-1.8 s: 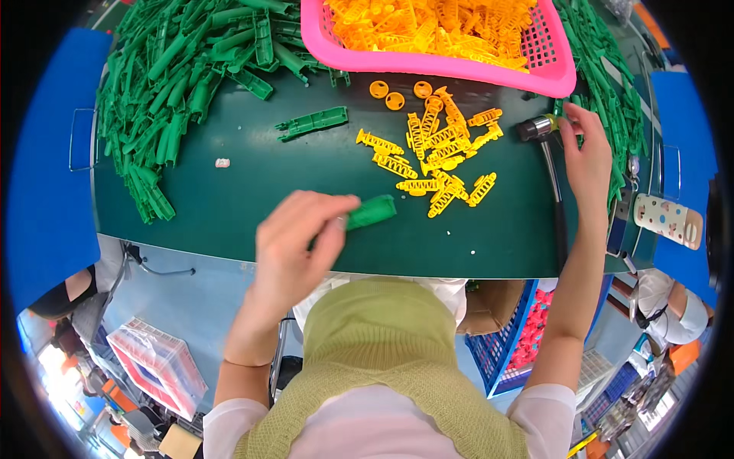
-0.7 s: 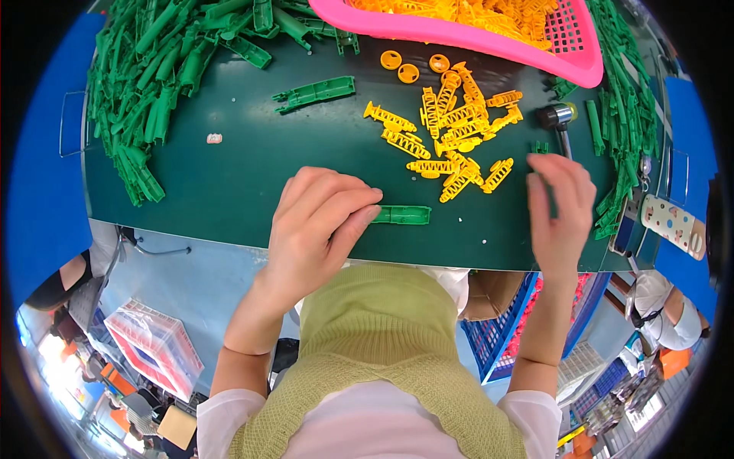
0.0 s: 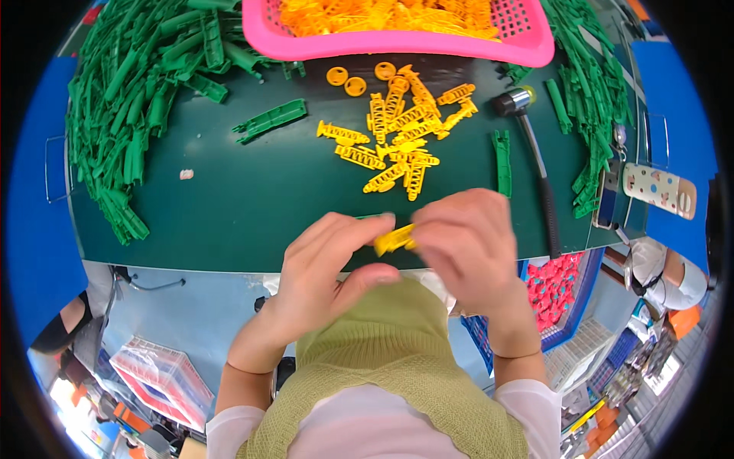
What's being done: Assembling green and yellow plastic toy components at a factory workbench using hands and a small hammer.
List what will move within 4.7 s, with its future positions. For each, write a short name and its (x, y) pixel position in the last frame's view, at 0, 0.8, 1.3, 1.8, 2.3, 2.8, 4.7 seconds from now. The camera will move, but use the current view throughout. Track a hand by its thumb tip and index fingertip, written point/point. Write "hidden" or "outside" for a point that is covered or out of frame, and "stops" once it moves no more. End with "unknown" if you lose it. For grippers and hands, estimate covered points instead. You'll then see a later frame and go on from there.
green plastic half shell: (365, 220) (346, 222) (347, 230) (355, 219) (375, 213) (367, 213) (351, 228)
green plastic half shell: (502, 163) (502, 163) (502, 163) (502, 163) (502, 163) (404, 230) (373, 219)
yellow plastic spring insert: (397, 239) (348, 225) (345, 226) (359, 222) (373, 215) (364, 212) (349, 220)
left hand: (386, 261)/(387, 229) (338, 242)/(327, 219) (346, 244)/(339, 221) (345, 240)/(342, 231) (357, 233)/(357, 220) (382, 275)/(371, 224) (333, 234)/(324, 202)
right hand: (417, 241)/(422, 234) (373, 238)/(364, 224) (373, 238)/(363, 226) (373, 239)/(366, 233) (533, 163)/(534, 155) (425, 235)/(431, 218) (389, 250)/(390, 213)

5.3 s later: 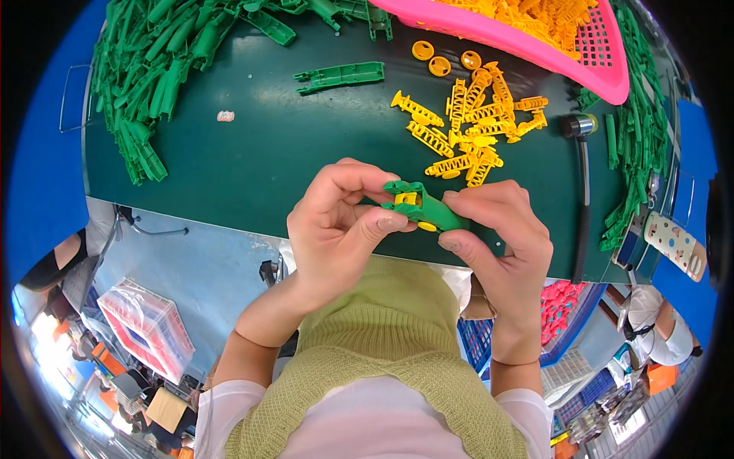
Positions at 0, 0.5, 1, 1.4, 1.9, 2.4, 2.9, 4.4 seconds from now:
green plastic half shell: (411, 213) (405, 213) (409, 249) (400, 265) (420, 283) (446, 276) (416, 255) (427, 211)
green plastic half shell: (432, 208) (426, 209) (409, 233) (428, 255) (438, 270) (451, 267) (417, 245) (428, 203)
yellow plastic spring insert: (409, 203) (402, 202) (409, 241) (410, 260) (426, 274) (431, 264) (435, 255) (434, 194)
left hand: (401, 217)/(386, 176) (392, 222)/(379, 179) (426, 280)/(410, 218) (433, 266)/(425, 230) (420, 259)/(431, 241) (433, 279)/(446, 244) (417, 269)/(416, 226) (425, 207)/(425, 180)
right hand: (441, 244)/(452, 205) (433, 245)/(440, 207) (421, 261)/(435, 218) (429, 258)/(440, 213) (420, 300)/(432, 261) (437, 296)/(454, 255) (432, 255)/(448, 222) (445, 217)/(439, 194)

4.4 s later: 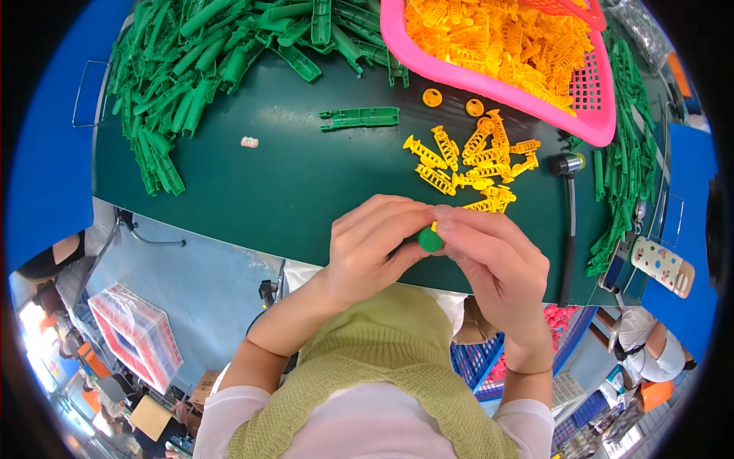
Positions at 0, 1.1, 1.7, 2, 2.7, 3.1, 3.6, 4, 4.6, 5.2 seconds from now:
green plastic half shell: (428, 242) (422, 240) (423, 236) (430, 237) (452, 259) (517, 314) hidden hidden hidden hidden
green plastic half shell: (430, 235) (426, 233) (428, 228) (435, 230) (456, 252) (520, 308) hidden hidden hidden hidden
round yellow cap: hidden (433, 245) (435, 240) (441, 242) (464, 260) (526, 308) hidden hidden hidden hidden
small black-handled hammer: (571, 220) (571, 220) (559, 247) (567, 340) (575, 212) (573, 218) stops
green plastic half shell: (360, 118) (360, 118) (360, 118) (360, 118) (360, 118) (360, 118) (324, 157) (415, 237) (420, 237) (407, 232)
yellow plastic spring insert: (482, 207) (482, 207) (482, 207) (482, 207) (482, 207) (482, 207) (482, 207) (468, 223) (437, 288) (408, 240)
left hand: (427, 238)/(428, 215) (420, 243)/(430, 220) (423, 242)/(436, 219) (427, 244)/(439, 218) (452, 267)/(459, 239) (421, 232)/(420, 191) (302, 183)/(293, 172) (385, 252)/(386, 241) (412, 285)/(420, 269) (392, 251)/(395, 228)
right hand: (445, 248)/(442, 229) (446, 266)/(465, 207) (550, 258)/(549, 244) (508, 301)/(512, 275) (559, 222)/(568, 203) (519, 317)/(529, 295) (494, 222)/(498, 202) (481, 228)/(483, 224) (427, 305)/(438, 278) (414, 254)/(416, 240)

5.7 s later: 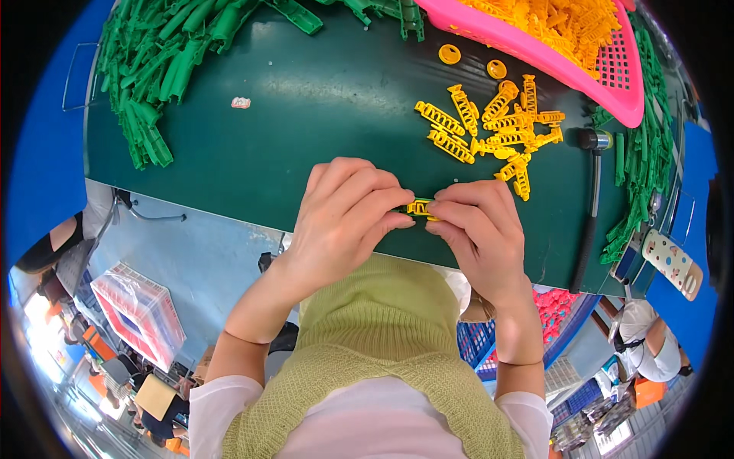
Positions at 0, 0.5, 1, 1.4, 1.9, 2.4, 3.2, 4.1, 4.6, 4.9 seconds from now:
green plastic half shell: (420, 203) (418, 204) (414, 202) (429, 211) (405, 192) (421, 208) (455, 234) (437, 257) (435, 224) (433, 219)
yellow plastic spring insert: (421, 209) (417, 210) (421, 211) (431, 216) (402, 190) (420, 208) (460, 234) (439, 259) (436, 214) (430, 206)
green plastic half shell: (620, 158) (620, 158) (620, 158) (620, 158) (620, 158) (607, 158) (508, 233) (464, 237) (455, 218) (456, 214)
left hand: (400, 222)/(405, 199) (400, 223)/(406, 202) (397, 223)/(404, 214) (416, 238)/(418, 199) (390, 205)/(393, 171) (409, 215)/(409, 184) (446, 230)/(452, 208) (427, 268)/(433, 230) (431, 232)/(433, 195) (427, 226)/(426, 188)
right hand: (431, 226)/(434, 211) (426, 228)/(429, 212) (429, 230)/(434, 209) (429, 228)/(440, 210) (584, 190)/(590, 176) (609, 175)/(616, 163) (510, 222)/(515, 220) (491, 259)/(458, 231) (449, 252)/(474, 221) (453, 251)/(474, 217)

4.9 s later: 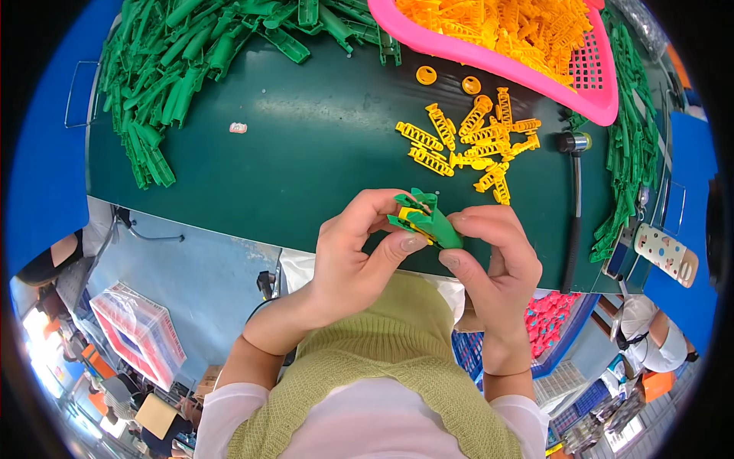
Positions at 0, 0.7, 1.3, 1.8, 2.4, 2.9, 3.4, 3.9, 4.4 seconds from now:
green plastic half shell: (415, 228) (410, 217) (415, 214) (414, 258) (433, 279) (449, 266) (424, 263) (423, 264) (419, 225)
yellow plastic spring insert: (409, 216) (412, 204) (414, 201) (424, 254) (442, 273) (429, 259) (433, 256) (446, 243) hidden
green plastic half shell: (437, 223) (429, 214) (435, 211) (435, 254) (456, 274) (456, 256) (426, 249) (429, 255) (424, 218)
left hand: (411, 235)/(409, 200) (411, 229)/(403, 196) (418, 228)/(406, 194) (422, 266)/(427, 226) (416, 277)/(430, 255) (431, 280)/(434, 244) (416, 283)/(412, 246) (444, 273)/(437, 230) (428, 225)/(431, 193)
right hand: (438, 258)/(455, 224) (433, 253)/(449, 223) (433, 247)/(453, 223) (425, 272)/(440, 232) (432, 293)/(446, 264) (441, 293)/(458, 254) (438, 287)/(453, 250) (432, 252)/(444, 218) (450, 112)/(425, 77)

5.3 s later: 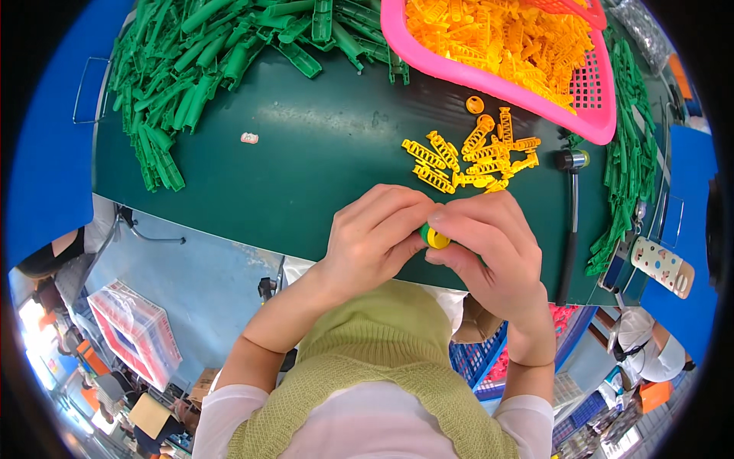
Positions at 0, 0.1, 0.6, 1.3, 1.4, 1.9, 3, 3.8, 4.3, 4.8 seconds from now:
small black-handled hammer: (575, 217) (575, 217) (575, 217) (575, 217) (575, 217) (575, 217) (577, 258) (577, 230) stops
green plastic half shell: (424, 236) (423, 231) (424, 236) (421, 233) (422, 233) (422, 231) (422, 228) (512, 327) hidden hidden
green plastic half shell: (427, 229) (426, 223) (426, 230) (425, 225) (425, 225) (428, 222) (428, 219) (515, 320) hidden hidden
round yellow cap: (438, 238) (435, 231) (435, 238) (433, 238) (434, 238) (435, 237) (434, 233) (531, 317) hidden hidden
green plastic half shell: (299, 60) (299, 60) (299, 60) (299, 60) (299, 60) (299, 60) (299, 60) (299, 60) (298, 48) (378, 205)
left hand: (421, 236)/(431, 210) (419, 236)/(430, 208) (418, 237)/(430, 211) (415, 228)/(429, 212) (415, 227)/(429, 212) (416, 233)/(435, 211) (420, 232)/(437, 207) (420, 201)/(432, 153) (324, 66)/(324, 44) (402, 261)/(413, 238)
right hand: (431, 254)/(437, 219) (427, 251)/(438, 214) (429, 259)/(433, 225) (421, 253)/(435, 224) (421, 252)/(437, 224) (544, 211)/(561, 186) (563, 268)/(556, 239) (523, 327)/(535, 300) (519, 296)/(522, 268) (429, 208)/(429, 190)

